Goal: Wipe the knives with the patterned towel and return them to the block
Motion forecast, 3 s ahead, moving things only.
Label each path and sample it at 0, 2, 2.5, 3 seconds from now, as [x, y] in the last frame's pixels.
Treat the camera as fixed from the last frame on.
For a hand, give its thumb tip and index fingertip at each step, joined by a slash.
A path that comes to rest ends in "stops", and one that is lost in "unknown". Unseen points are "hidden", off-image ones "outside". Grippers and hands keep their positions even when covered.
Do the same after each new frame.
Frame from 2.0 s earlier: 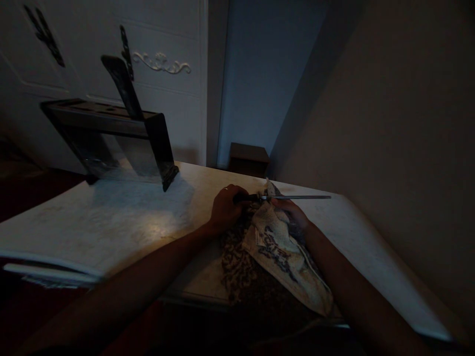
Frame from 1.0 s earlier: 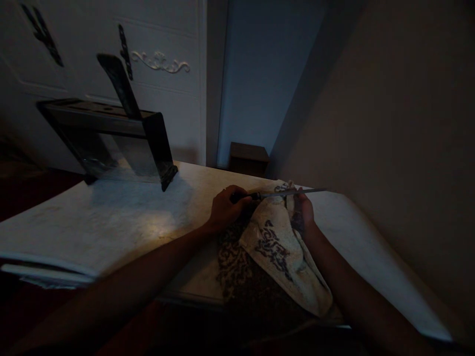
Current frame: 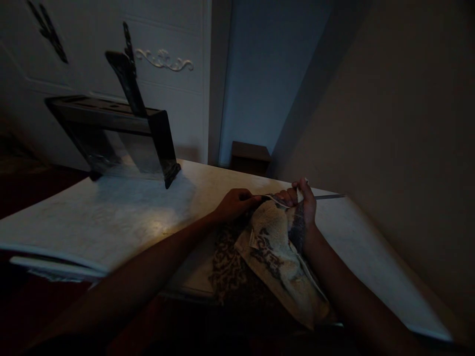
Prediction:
black-handled sharpening steel: [291, 200] [53, 3] outside outside
patterned towel: [269, 259] [275, 247] stops
left hand: [261, 198]/[255, 206] outside unknown

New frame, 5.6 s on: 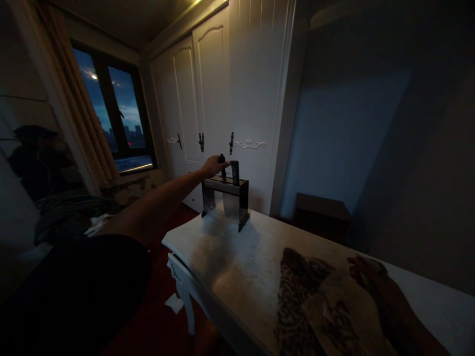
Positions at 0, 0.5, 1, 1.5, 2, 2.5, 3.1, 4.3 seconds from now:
patterned towel: [330, 309] [330, 309] [330, 309] outside [344, 341] [330, 329] [336, 335] [349, 334]
left hand: [231, 164]/[222, 168] [231, 170]/[224, 175] [226, 171]/[224, 165] [325, 320]/[329, 294] [341, 318]/[341, 286] [324, 286]/[338, 279] [326, 298]/[340, 296] [330, 314]/[338, 296]
right hand: [352, 262]/[349, 263] [350, 259]/[350, 262] [349, 258]/[350, 261] [353, 256]/[357, 267] [351, 268]/[358, 258] [353, 284]/[355, 265] [374, 301]/[377, 280] [399, 301]/[410, 311]

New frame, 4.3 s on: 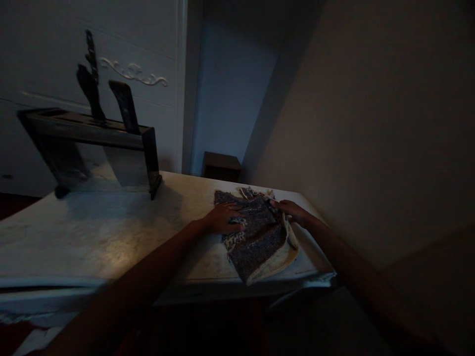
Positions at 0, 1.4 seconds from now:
right hand: [271, 205]/[272, 208] [243, 247]/[237, 206]

